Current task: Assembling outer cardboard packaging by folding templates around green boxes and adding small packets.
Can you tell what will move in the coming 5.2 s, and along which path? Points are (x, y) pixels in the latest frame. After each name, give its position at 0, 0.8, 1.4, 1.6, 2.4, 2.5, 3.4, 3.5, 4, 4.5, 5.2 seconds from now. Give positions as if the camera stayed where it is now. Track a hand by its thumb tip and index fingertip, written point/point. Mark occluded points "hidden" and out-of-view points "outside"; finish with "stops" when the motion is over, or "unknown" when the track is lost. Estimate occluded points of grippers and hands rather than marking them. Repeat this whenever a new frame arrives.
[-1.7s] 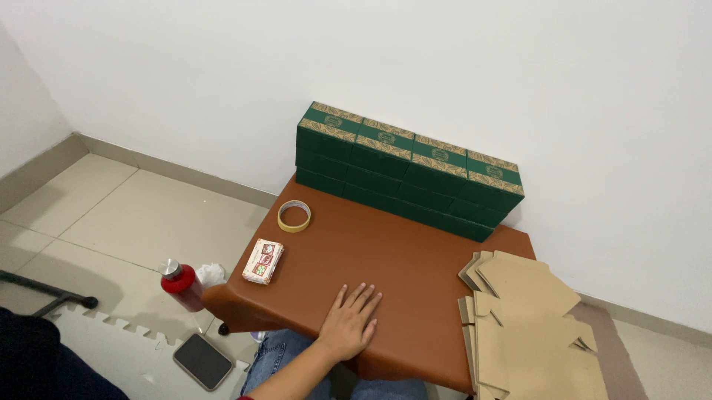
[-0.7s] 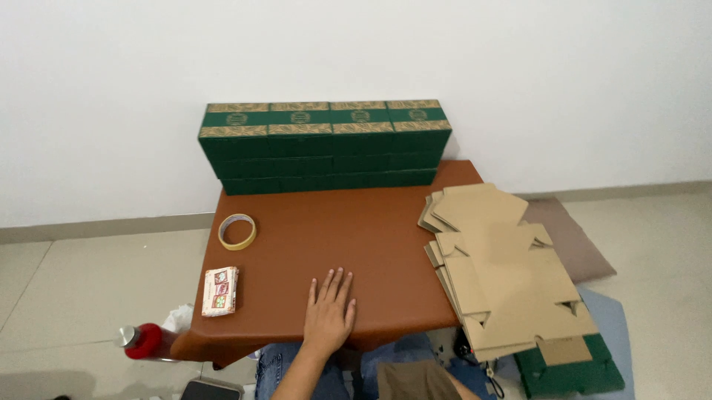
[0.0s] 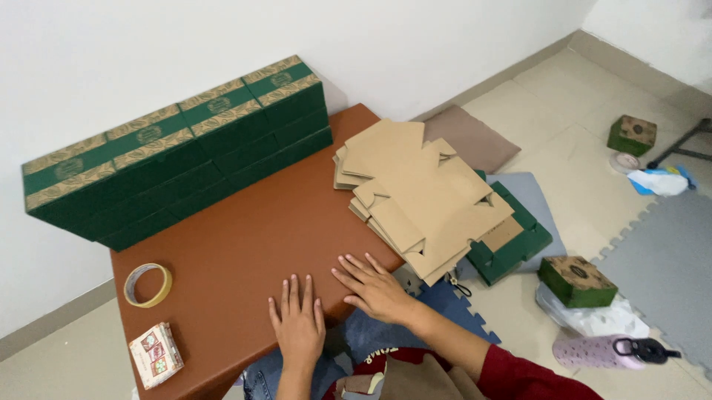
green and brown cardboard box template: (421, 191) (433, 193) (425, 186) (423, 183) (294, 259) (282, 261) (275, 258) (276, 258) (275, 257) (274, 261) (286, 269)
left hand: (318, 302)/(308, 277) (425, 273)/(416, 253) (419, 246)/(416, 244) (416, 236)/(419, 232) (264, 352)/(271, 329) (255, 360)/(262, 337) (256, 327)/(266, 307) (252, 327)/(260, 304) (245, 332)/(247, 301) (285, 333)/(258, 305) (247, 318)/(239, 315)
right hand: (343, 299)/(332, 269) (463, 257)/(451, 237) (460, 236)/(451, 234) (459, 238)/(450, 231) (368, 289)/(340, 286) (359, 292)/(330, 290) (339, 283)/(317, 277) (323, 310)/(311, 285) (265, 355)/(253, 315) (334, 293)/(332, 254) (352, 254)/(354, 248)

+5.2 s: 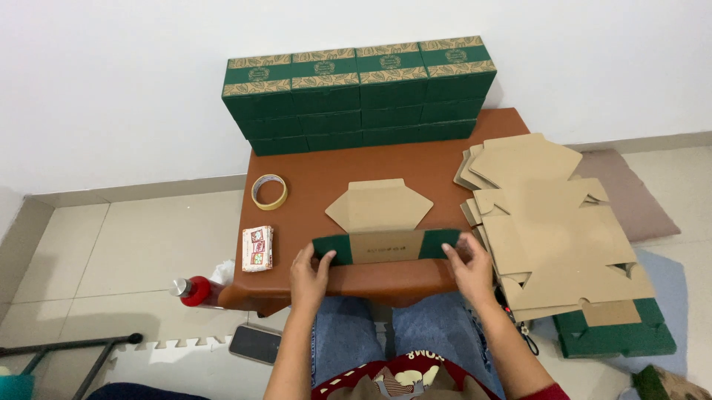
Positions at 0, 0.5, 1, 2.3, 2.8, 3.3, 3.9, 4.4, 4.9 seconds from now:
green and brown cardboard box template: (383, 230) (379, 227) (382, 226) (370, 231) (369, 232) (372, 233) (372, 231) (369, 229) (366, 237)
left hand: (331, 254)/(325, 249) (342, 248)/(338, 231) (380, 245)/(377, 220) (361, 227)/(348, 206) (379, 237)/(369, 212) (378, 237)/(369, 212) (396, 243)/(364, 213) (344, 222)/(327, 199) (331, 249)/(298, 222)
right hand: (446, 247)/(449, 242) (433, 237)/(438, 211) (391, 241)/(380, 220) (385, 290)/(392, 266) (398, 268)/(407, 240) (391, 216)/(397, 198) (414, 256)/(414, 242) (426, 245)/(424, 235) (420, 228)/(422, 207)

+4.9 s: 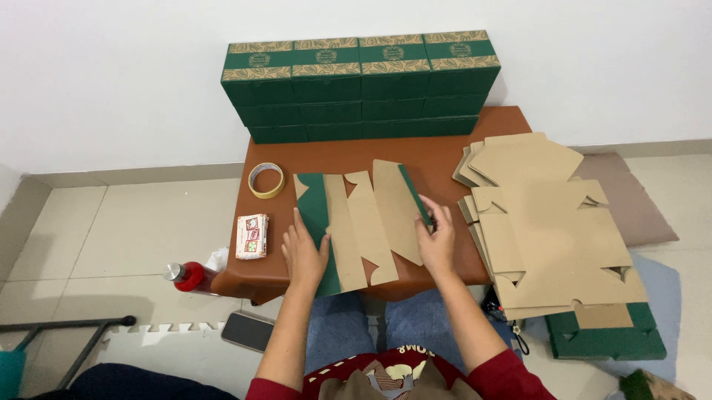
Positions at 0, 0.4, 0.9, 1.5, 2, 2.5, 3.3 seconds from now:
green and brown cardboard box template: (362, 227) (343, 230) (345, 231) (342, 231) (362, 221) (368, 218) (370, 200)
left hand: (327, 237)/(294, 209) (324, 236)/(309, 215) (322, 238)/(310, 216) (321, 238)/(309, 216) (318, 241)/(311, 219) (346, 274)/(337, 263) (361, 252)/(360, 240)
right hand: (417, 220)/(420, 198) (345, 272)/(357, 234) (346, 206)/(359, 182) (343, 265)/(367, 223) (424, 224)/(419, 217) (426, 171)/(424, 175) (430, 244)/(422, 225)

